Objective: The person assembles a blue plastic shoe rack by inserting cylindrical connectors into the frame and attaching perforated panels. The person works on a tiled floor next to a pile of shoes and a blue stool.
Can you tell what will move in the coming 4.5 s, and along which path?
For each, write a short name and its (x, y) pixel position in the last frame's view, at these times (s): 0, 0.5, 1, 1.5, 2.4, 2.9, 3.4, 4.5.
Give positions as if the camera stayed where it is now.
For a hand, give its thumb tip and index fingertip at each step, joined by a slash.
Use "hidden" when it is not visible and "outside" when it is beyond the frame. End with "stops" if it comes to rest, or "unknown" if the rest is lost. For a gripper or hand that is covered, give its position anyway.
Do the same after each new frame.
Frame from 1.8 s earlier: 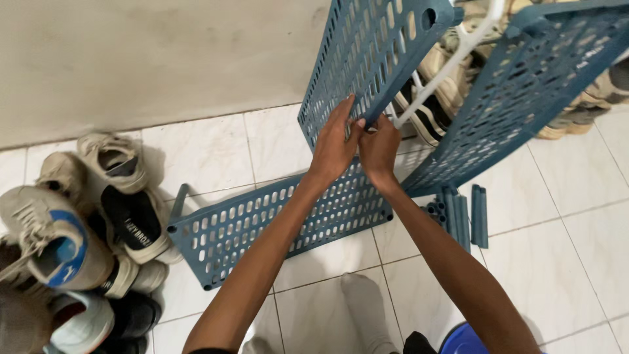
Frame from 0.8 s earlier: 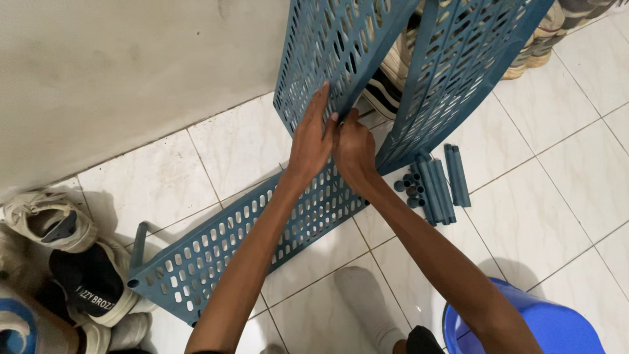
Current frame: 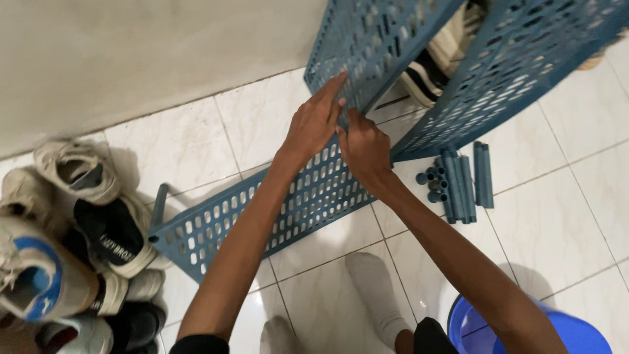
blue perforated shelf panel: (270, 211) (278, 199) (283, 206) (282, 212) (293, 235) (285, 233) (278, 231) (275, 233)
blue plastic connector tube: (159, 205) (159, 205) (156, 194) (151, 176) (161, 196) (168, 191) (160, 194) (166, 195)
left hand: (341, 101)/(342, 72) (234, 175)/(228, 158) (152, 219)/(132, 211) (144, 219)/(126, 210) (161, 258)/(147, 260) (176, 264)/(158, 269) (184, 269)/(150, 266) (190, 271)/(158, 278)
right hand: (338, 131)/(348, 114) (250, 180)/(247, 166) (209, 220)/(210, 200) (211, 244)/(216, 222) (123, 236)/(123, 231) (126, 225)/(137, 218) (120, 258)/(129, 251) (128, 243)/(139, 224)

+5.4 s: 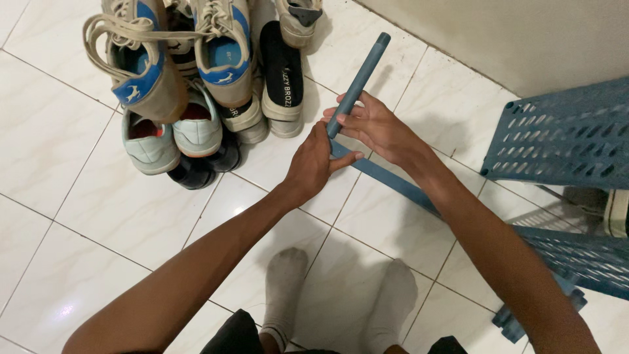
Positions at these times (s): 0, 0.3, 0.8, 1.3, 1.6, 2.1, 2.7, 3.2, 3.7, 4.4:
blue perforated shelf panel: (418, 197) (409, 191) (424, 197) (441, 187) (433, 174) (417, 175) (404, 178) (404, 176) (405, 169) (405, 169)
blue plastic connector tube: (359, 84) (360, 79) (366, 69) (412, 83) (426, 90) (433, 92) (425, 94) (468, 129) (525, 195) (593, 309)
left hand: (363, 158)/(331, 135) (363, 154)/(331, 143) (373, 146)/(342, 124) (379, 106)/(353, 97) (369, 91)/(342, 87) (357, 93)/(330, 94) (394, 121)/(384, 117) (398, 133)/(405, 121) (500, 173)/(532, 172) (542, 276)/(579, 269)
right hand: (343, 115)/(339, 100) (337, 105)/(349, 102) (362, 99)/(369, 96) (413, 112)/(423, 111) (428, 117)/(439, 115) (433, 117)/(442, 114) (424, 120)/(433, 118) (466, 153)/(474, 152) (521, 222)/(531, 217) (582, 333)/(601, 333)

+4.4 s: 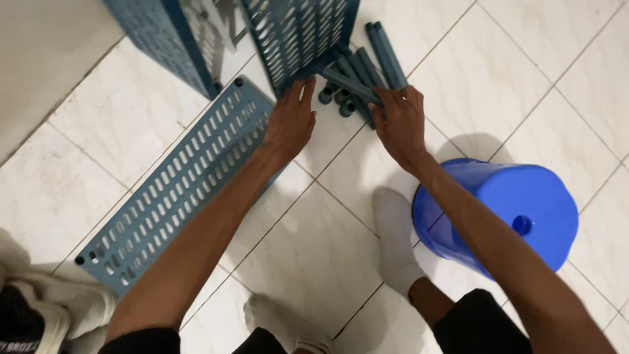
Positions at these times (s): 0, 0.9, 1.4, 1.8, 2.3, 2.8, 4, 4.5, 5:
blue perforated shelf panel: (182, 187) (182, 187) (182, 187) (186, 192) (189, 199) (189, 203) (104, 175) (71, 188) (86, 112)
blue plastic connector tube: (351, 86) (369, 84) hidden hidden hidden hidden hidden hidden hidden
left hand: (313, 114)/(311, 79) (346, 106)/(344, 77) (306, 114)/(306, 87) (235, 151)/(228, 124) (205, 166)/(190, 138) (176, 162)/(167, 154) (140, 156)/(81, 128) (161, 192)/(108, 166) (155, 141)/(83, 110)
right hand: (371, 106)/(375, 89) (377, 105)/(384, 95) (318, 104)/(322, 94) (276, 140)/(288, 121) (274, 154)/(286, 138) (276, 155)/(282, 141) (159, 91)/(150, 92) (132, 76)/(89, 81) (197, 159)/(178, 140)

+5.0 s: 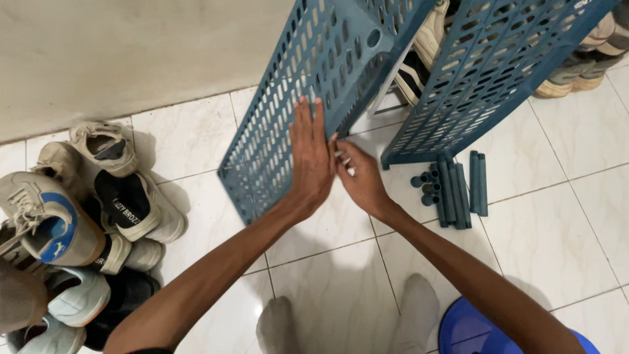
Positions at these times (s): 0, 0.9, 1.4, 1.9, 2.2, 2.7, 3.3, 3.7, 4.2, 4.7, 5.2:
blue perforated shelf panel: (300, 103) (351, 30) (364, 15) (356, 13) (353, 14) (350, 17) (351, 32) stops
blue perforated shelf panel: (486, 74) (486, 74) (486, 74) (486, 74) (486, 74) (486, 74) (469, 63) (474, 56) (417, 51) (292, 56) (242, 66)
left hand: (332, 136)/(317, 100) (353, 106)/(352, 72) (350, 100)/(352, 66) (338, 82)/(345, 54) (343, 79)/(341, 53) (373, 75)/(369, 55) (422, 102)/(429, 78) (414, 109)/(422, 87) (352, 125)/(356, 99) (257, 147)/(250, 120) (242, 139)/(230, 114)
right hand: (336, 163)/(333, 145) (364, 95)/(366, 100) (367, 74)/(364, 74) (354, 74)/(360, 62) (353, 76)/(362, 61) (395, 70)/(402, 72) (429, 91)/(434, 89) (420, 99)/(424, 97) (351, 116)/(356, 116) (253, 136)/(260, 134) (237, 130)/(236, 125)

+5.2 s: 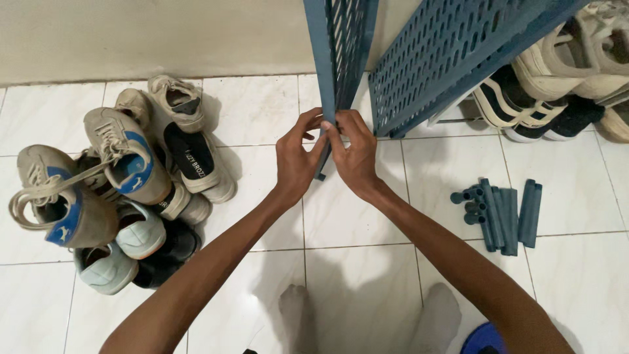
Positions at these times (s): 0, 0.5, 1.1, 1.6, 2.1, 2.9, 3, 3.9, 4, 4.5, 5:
blue perforated shelf panel: (339, 59) (395, 39) (404, 25) (428, 15) (434, 17) (483, 69) stops
bunch of blue plastic tubes: (508, 216) (508, 216) (508, 216) (508, 216) (508, 216) (508, 216) (508, 216) (488, 194) (486, 194) (481, 192) (480, 192)
left hand: (327, 133)/(321, 107) (377, 110)/(373, 87) (393, 91)/(390, 71) (412, 74)/(413, 56) (423, 65)/(425, 51) (492, 129)/(506, 109) (492, 149)/(509, 125) (503, 204)/(505, 175) (500, 201)/(503, 176) (491, 199)/(501, 176) (492, 197)/(500, 171)
right hand: (326, 124)/(327, 119) (378, 101)/(382, 100) (397, 84)/(398, 84) (422, 72)/(431, 62) (430, 78)/(437, 67) (501, 125)/(513, 117) (507, 145)/(519, 138) (489, 213)/(530, 190) (487, 214)/(527, 190) (486, 218)/(522, 191) (488, 218)/(521, 195)

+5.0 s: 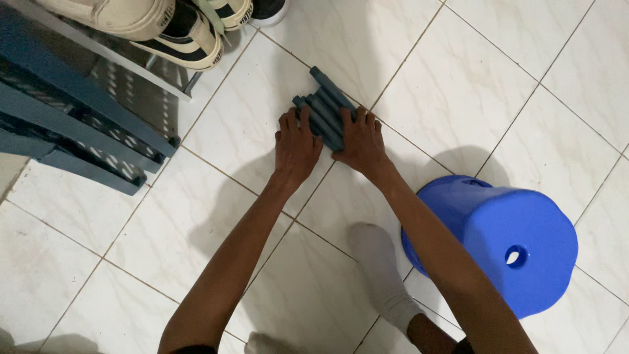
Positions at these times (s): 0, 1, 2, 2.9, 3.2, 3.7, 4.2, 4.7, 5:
bunch of blue plastic tubes: (324, 110) (331, 115) (337, 120) (326, 113) (327, 118) (326, 118) (320, 119) (319, 114) (323, 111)
left hand: (320, 140)/(304, 108) (316, 143)/(304, 110) (315, 149)/(305, 112) (288, 165)/(283, 111) (275, 155)/(279, 110) (275, 152)/(280, 109) (282, 152)/(281, 122) (279, 153)/(287, 135) (276, 159)/(278, 141)
right hand: (335, 158)/(344, 111) (340, 160)/(343, 128) (370, 119)/(369, 104) (325, 133)/(329, 116) (355, 119)/(366, 97) (359, 125)/(358, 109) (351, 126)/(347, 117) (315, 136)/(315, 123) (298, 148)/(295, 127)

